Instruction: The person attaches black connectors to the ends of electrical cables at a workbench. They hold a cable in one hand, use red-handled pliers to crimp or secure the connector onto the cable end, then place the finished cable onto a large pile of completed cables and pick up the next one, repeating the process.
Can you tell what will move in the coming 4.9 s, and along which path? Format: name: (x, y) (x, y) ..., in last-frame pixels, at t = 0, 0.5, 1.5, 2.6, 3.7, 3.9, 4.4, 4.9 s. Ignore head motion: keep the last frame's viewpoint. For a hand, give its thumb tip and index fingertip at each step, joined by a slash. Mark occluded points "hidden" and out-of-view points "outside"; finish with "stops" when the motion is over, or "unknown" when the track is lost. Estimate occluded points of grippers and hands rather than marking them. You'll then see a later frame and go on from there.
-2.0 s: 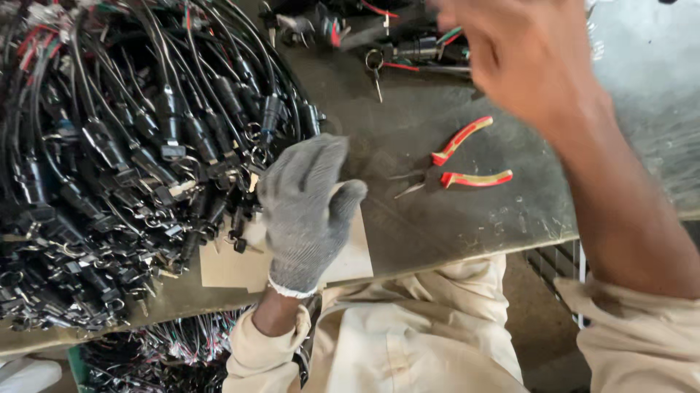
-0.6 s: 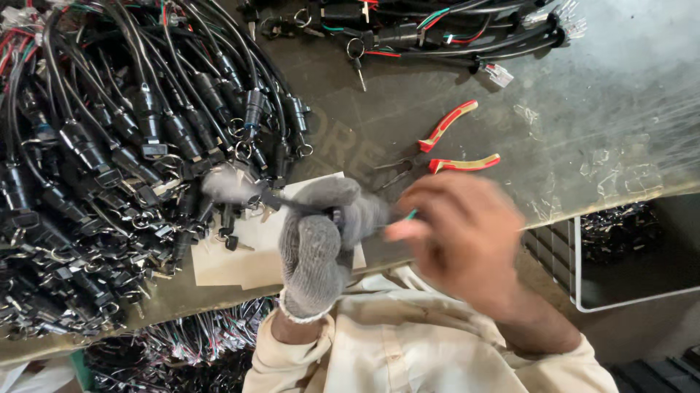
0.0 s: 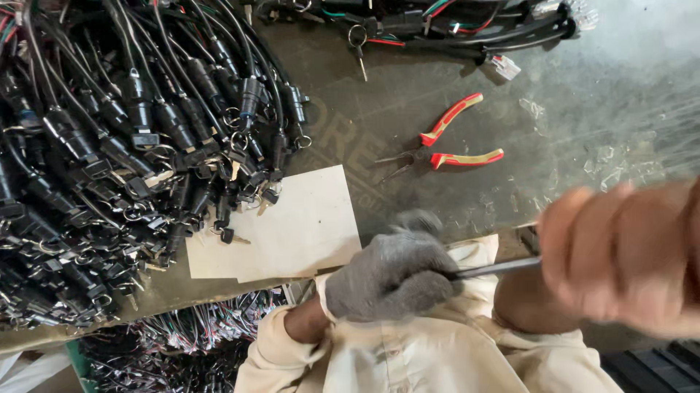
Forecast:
red and yellow pliers: (435, 148) (435, 148) (435, 148) (435, 148) (433, 207) (433, 201) (434, 211) (423, 208)
black ignition switch cable: (487, 270) (337, 193) (338, 148) (380, 118) (457, 161) (435, 151) (452, 146) (442, 140)
left hand: (439, 276)/(446, 261) (401, 201)/(391, 178) (407, 212)/(395, 174) (402, 210)/(403, 178) (387, 231)/(390, 173) (406, 243)/(387, 171) (396, 223)/(380, 180) (397, 243)/(393, 185)
right hand: (699, 191)/(644, 238) (406, 204)/(412, 179) (418, 208)/(410, 185) (421, 209)/(421, 176) (397, 201)/(435, 188) (416, 207)/(420, 186) (424, 210)/(437, 194) (407, 210)/(424, 197)

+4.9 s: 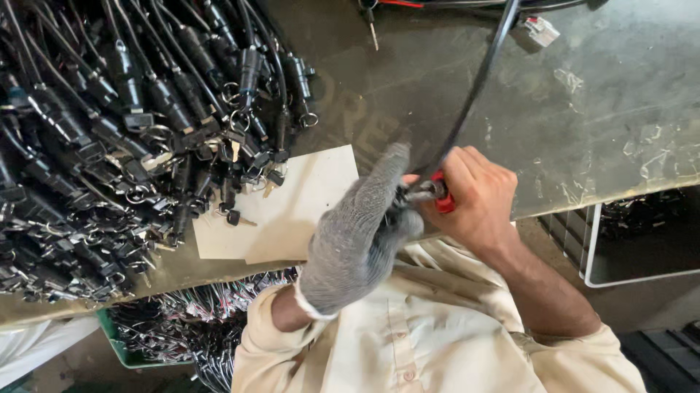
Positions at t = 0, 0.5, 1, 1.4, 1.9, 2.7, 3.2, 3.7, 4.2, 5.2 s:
red and yellow pliers: (437, 191) (435, 151) (458, 130) stops
black ignition switch cable: hidden hidden outside (467, 134) (369, 281) (359, 208) (535, 293) (385, 161) (329, 199) (351, 120)
left hand: (409, 228)/(406, 168) (324, 185)/(311, 149) (379, 158)/(341, 100) (400, 189)/(408, 157) (421, 193)/(439, 174) (357, 219)/(386, 205) (497, 301)/(497, 288) (404, 196)/(409, 168) (410, 209)/(397, 184) (427, 209)/(421, 164)
right hand: (419, 191)/(439, 178) (417, 175)/(439, 126) outside (453, 151)/(488, 127) (392, 307)/(376, 290) (395, 236)/(395, 195) outside/(659, 271) (411, 205)/(398, 146) (426, 198)/(424, 163) (434, 199)/(417, 191)

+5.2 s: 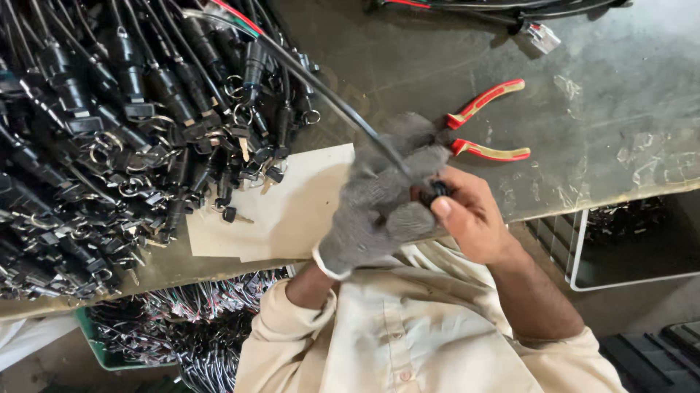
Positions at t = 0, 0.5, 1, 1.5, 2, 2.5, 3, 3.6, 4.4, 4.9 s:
red and yellow pliers: (460, 133) (460, 133) (460, 133) (532, 150) (449, 184) (444, 188) (442, 191) (440, 197) (448, 132) (448, 132)
black ignition switch cable: (355, 118) (325, 203) (360, 97) (450, 102) (480, 139) (467, 111) (478, 105) (503, 180) hidden hidden
left hand: (427, 209)/(423, 165) (423, 252)/(431, 225) (388, 178)/(401, 145) (400, 189)/(422, 165) (401, 202)/(408, 151) (421, 211)/(399, 148) (400, 192)/(398, 148) (416, 244)/(432, 178) (299, 144)/(242, 90) (401, 203)/(393, 152)
right hand: (431, 201)/(414, 193) (420, 243)/(384, 218) (398, 226)/(418, 162) (459, 180)/(462, 163) (414, 172)/(458, 166) (431, 197)/(435, 166) (430, 195)/(442, 176) (396, 187)/(432, 178) unknown

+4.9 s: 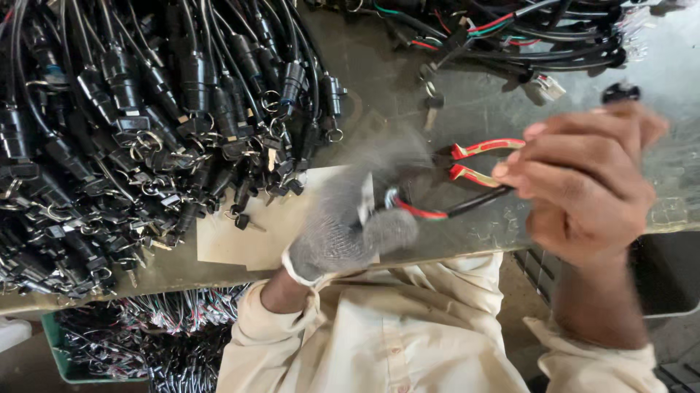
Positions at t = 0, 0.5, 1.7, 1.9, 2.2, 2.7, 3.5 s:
black ignition switch cable: (492, 194) (516, 141) (517, 299) (423, 224) (373, 188) (325, 214) (352, 160)
left hand: (414, 223)/(409, 175) (412, 219)/(422, 206) (481, 313)/(486, 301) (431, 238)/(441, 222) (412, 205)/(407, 184) (425, 231)/(413, 196) (429, 240)/(427, 209)
right hand: (531, 154)/(522, 161) (489, 197)/(460, 209) outside/(680, 339) (675, 229)/(627, 194) (416, 216)/(404, 189) (439, 221)/(435, 195) (430, 227)/(419, 229)

